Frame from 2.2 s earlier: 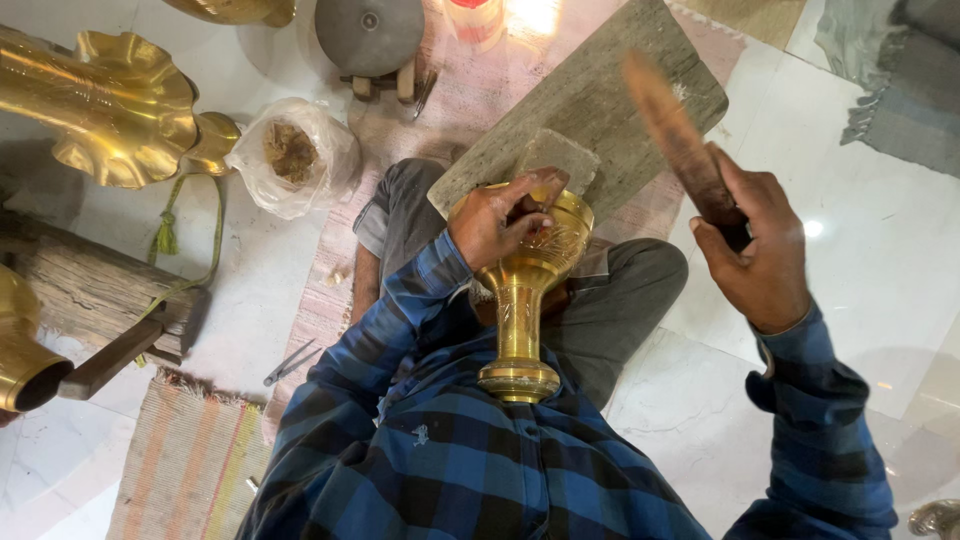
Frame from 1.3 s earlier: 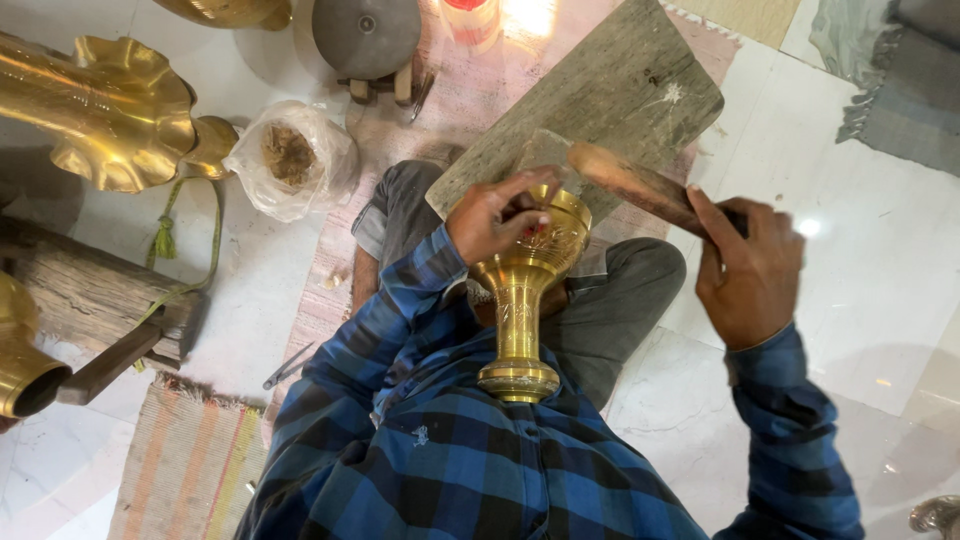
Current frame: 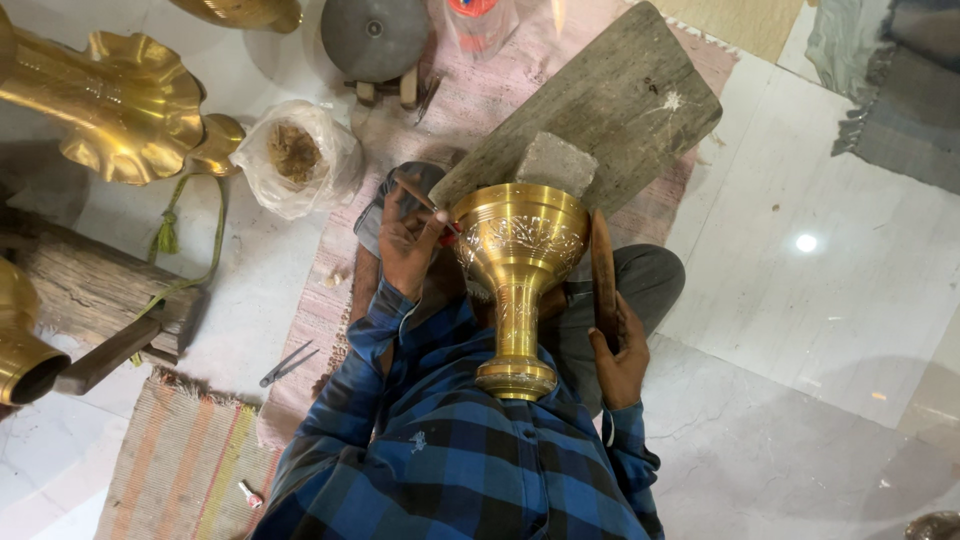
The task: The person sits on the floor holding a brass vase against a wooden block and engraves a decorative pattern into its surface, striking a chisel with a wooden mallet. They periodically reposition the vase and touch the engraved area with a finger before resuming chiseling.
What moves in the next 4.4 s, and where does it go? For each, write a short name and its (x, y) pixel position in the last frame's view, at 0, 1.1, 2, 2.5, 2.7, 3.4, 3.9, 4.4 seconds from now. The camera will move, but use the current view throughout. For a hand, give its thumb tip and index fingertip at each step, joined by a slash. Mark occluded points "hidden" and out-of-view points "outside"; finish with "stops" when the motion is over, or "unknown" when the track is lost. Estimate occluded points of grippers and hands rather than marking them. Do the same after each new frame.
engraved brass vase: (519, 270) (521, 269) (536, 264) (543, 265) (541, 266) (527, 273) stops
wooden mallet stick: (603, 278) (616, 311) (613, 320) (615, 314) (613, 319) (592, 326) (587, 320) (582, 321)
small metal engraving chisel: (423, 201) (439, 235) (471, 276) (413, 145) (441, 142) (441, 106) (446, 108) (442, 121)
left hand: (442, 216)/(411, 178) (457, 248)/(432, 214) (482, 285)/(463, 254) (420, 152)/(414, 126) (437, 147)/(441, 137) (435, 109)/(435, 98) (438, 107)/(441, 92) (446, 135)/(436, 97)
right hand: (593, 330)/(618, 295) (568, 347)/(579, 339) (556, 382)/(577, 342) (566, 384)/(584, 341) (563, 386)/(581, 346) (547, 391)/(565, 348) (544, 389)/(563, 342) (541, 391)/(559, 340)

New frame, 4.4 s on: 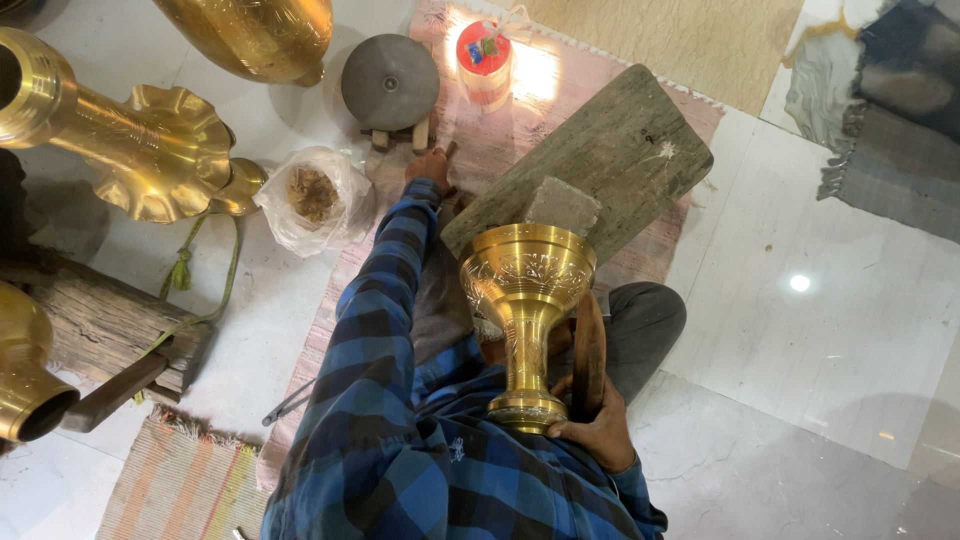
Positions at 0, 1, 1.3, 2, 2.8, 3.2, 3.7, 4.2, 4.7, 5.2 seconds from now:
engraved brass vase: (528, 309) (527, 309) (526, 310) (527, 306) (601, 244) (598, 187) (588, 199) stops
wooden mallet stick: (588, 357) (592, 324) (604, 328) (600, 323) (603, 345) (604, 316) (602, 319) (607, 316) (611, 319) (618, 320)
small metal engraving chisel: (450, 164) (444, 194) (444, 194) (444, 194) (444, 194) (444, 194) (444, 194) (444, 194) (444, 194) (477, 204)
small metal engraving chisel: (449, 153) (444, 237) (449, 265) (498, 352) (546, 182) (588, 129) (459, 112) (385, 184) (462, 166) (460, 161)
left hand: (452, 177)/(443, 143) (456, 257)/(451, 239) (467, 286)/(456, 284) (503, 383)/(539, 369) (602, 214)/(616, 154) (625, 159)/(625, 101) (473, 99)/(472, 86) (405, 176)/(403, 166) (474, 173)/(462, 138) (465, 169)/(458, 154)
right hand: (549, 429)/(565, 377) (583, 369)/(611, 335) (587, 371)/(611, 344) (577, 354)/(614, 336) (580, 345)/(613, 331) (582, 345)/(617, 330) (583, 350)/(613, 332) (589, 348)/(620, 325) (591, 346)/(624, 326) (598, 349)/(625, 335)

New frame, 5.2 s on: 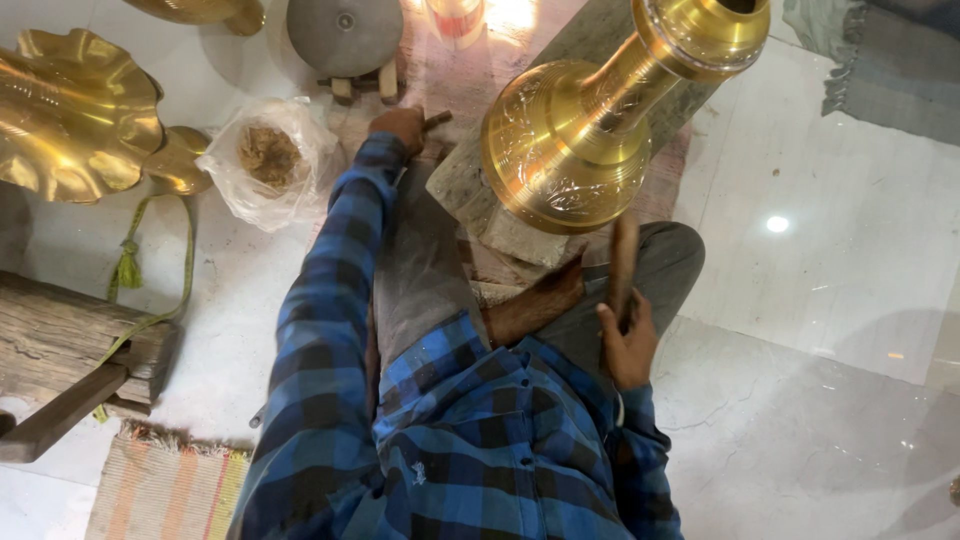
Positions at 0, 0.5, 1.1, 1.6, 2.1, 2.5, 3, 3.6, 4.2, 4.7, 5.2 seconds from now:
wooden mallet stick: (621, 273) (670, 263) (628, 239) (663, 224) (699, 176) (711, 139) (734, 147) (774, 154) (728, 169) (756, 183) (845, 198)
small metal engraving chisel: (464, 153) (512, 158) (549, 158) (553, 157) (556, 150) (571, 137) (581, 152) (603, 155) (609, 157) (615, 162) (620, 166)
left hand: (440, 129)/(431, 113) (532, 164)/(530, 133) (559, 184)/(566, 137) (555, 186)/(568, 141) (551, 177)/(560, 130) (559, 179)/(575, 131) (572, 182)/(584, 134) (587, 181)/(614, 123) (587, 187)/(622, 128) (593, 188)/(633, 137) (590, 190)/(634, 142)
right hand: (603, 306)/(629, 288) (640, 316)/(684, 282) (640, 295)/(672, 250) (692, 275)/(702, 232) (759, 244)/(760, 175) (755, 213)/(769, 136) (758, 222)/(780, 157) (751, 231)/(812, 161) (761, 232)/(791, 168) (743, 238)/(795, 192) (755, 252)/(850, 212)

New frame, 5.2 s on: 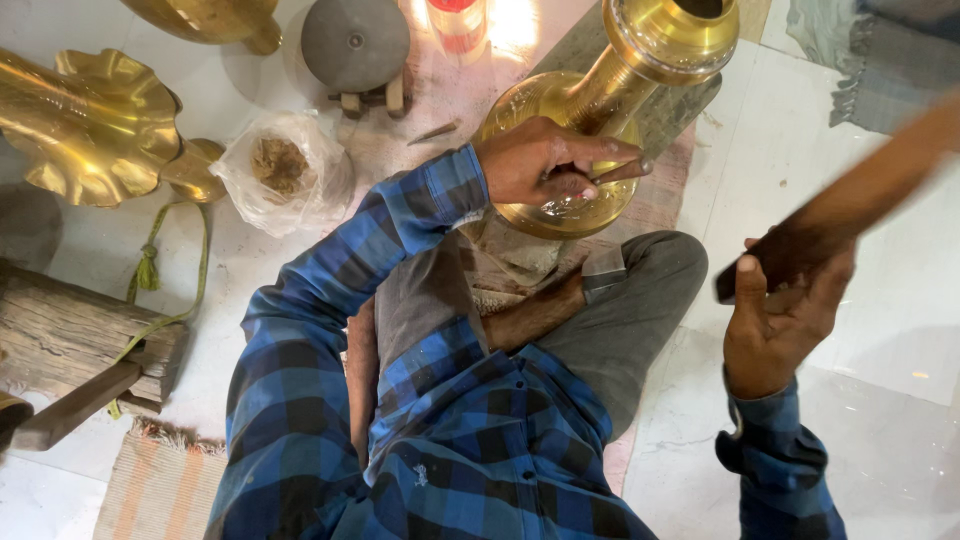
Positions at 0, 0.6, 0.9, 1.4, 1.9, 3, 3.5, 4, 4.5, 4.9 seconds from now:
wooden mallet stick: (847, 202) (711, 223) (684, 161) (720, 162) (693, 144) (761, 138) (788, 145) (802, 152) (837, 186) (707, 225)
small metal engraving chisel: (619, 172) (553, 165) (547, 166) (555, 168) (570, 156) (587, 160) (589, 167) (592, 177) (594, 182) (585, 176)
left hand: (591, 197)/(635, 149) (557, 189)/(552, 145) (556, 189)/(547, 140) (562, 188)/(565, 141) (564, 185)/(573, 132) (572, 189)/(595, 139) (570, 192)/(599, 145) (570, 199)/(606, 157) (566, 199)/(604, 166) (564, 200)/(598, 162)
right hand: (756, 258)/(853, 217) (755, 261)/(732, 212) (756, 208)/(736, 144) (766, 182)/(712, 140) (749, 185)/(718, 134) (731, 211)/(792, 134) (740, 212)/(804, 146) (734, 228)/(783, 170) (757, 252)/(854, 215) (741, 263)/(725, 212)

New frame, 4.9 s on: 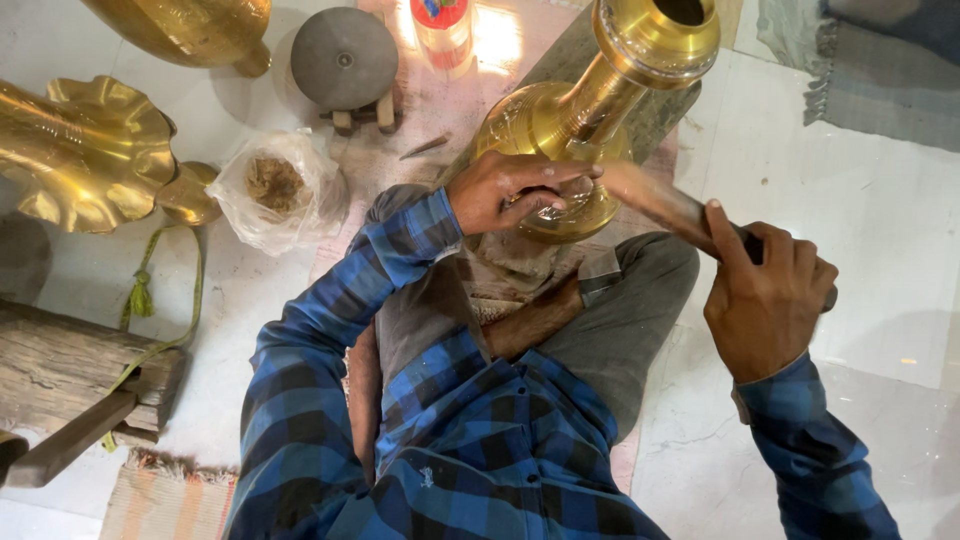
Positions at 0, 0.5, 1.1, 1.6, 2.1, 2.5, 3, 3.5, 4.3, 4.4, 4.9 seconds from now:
wooden mallet stick: (698, 225) (680, 209) (655, 176) (647, 208) (654, 211) (635, 205) (641, 203) (677, 184) (639, 79) (599, 56) (623, 38)
small metal engraving chisel: (578, 183) (525, 151) (449, 73) (511, 37) (443, 66) (435, 74) (439, 76) (527, 154) (524, 154) (525, 153) (529, 147)
left hand: (558, 207)/(590, 168) (537, 166)/(540, 151) (477, 88)/(441, 57) (526, 38)/outside (469, 69)/(436, 49) (454, 76)/(420, 47) (464, 79)/(438, 59) (542, 176)/(524, 127) (539, 173)/(517, 134) (539, 173)/(517, 132) (541, 173)/(523, 124)
right hand: (733, 260)/(715, 211) (694, 268)/(720, 217) (635, 181)/(630, 170) (634, 200)/(623, 190) (630, 214)/(630, 205) (602, 213)/(607, 209) (608, 217)/(615, 216) (698, 240)/(729, 183) (698, 122)/(625, 56) (680, 118)/(616, 38) (683, 118)/(631, 47)

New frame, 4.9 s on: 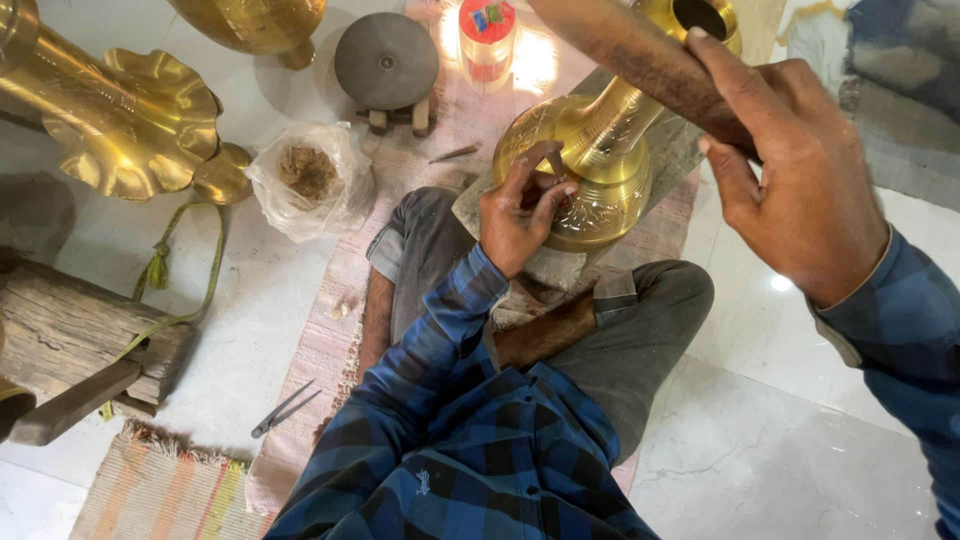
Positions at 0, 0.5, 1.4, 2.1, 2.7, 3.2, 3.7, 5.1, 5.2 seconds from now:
wooden mallet stick: (667, 67) (723, 82) (702, 112) (739, 111) (730, 164) (710, 190) (683, 132) (719, 99) (704, 138)
small metal engraving chisel: (557, 164) (563, 163) (574, 162) (584, 164) (586, 168) (548, 184) (545, 176) (566, 170) (567, 170)
left hand: (565, 190)/(553, 141) (565, 190)/(557, 140) (570, 194)/(570, 137) (574, 198)/(582, 140) (576, 199)/(590, 145) (552, 199)/(545, 162) (554, 192)/(543, 157) (566, 200)/(561, 149) (565, 196)/(560, 148)
right hand: (717, 149)/(675, 77) (726, 146)/(724, 55) (755, 165)/(745, 89) (743, 175)/(758, 96) (781, 203)/(750, 157) (758, 213)/(724, 175) (733, 156)/(678, 108) (730, 159)/(740, 76) (748, 162)/(713, 108)

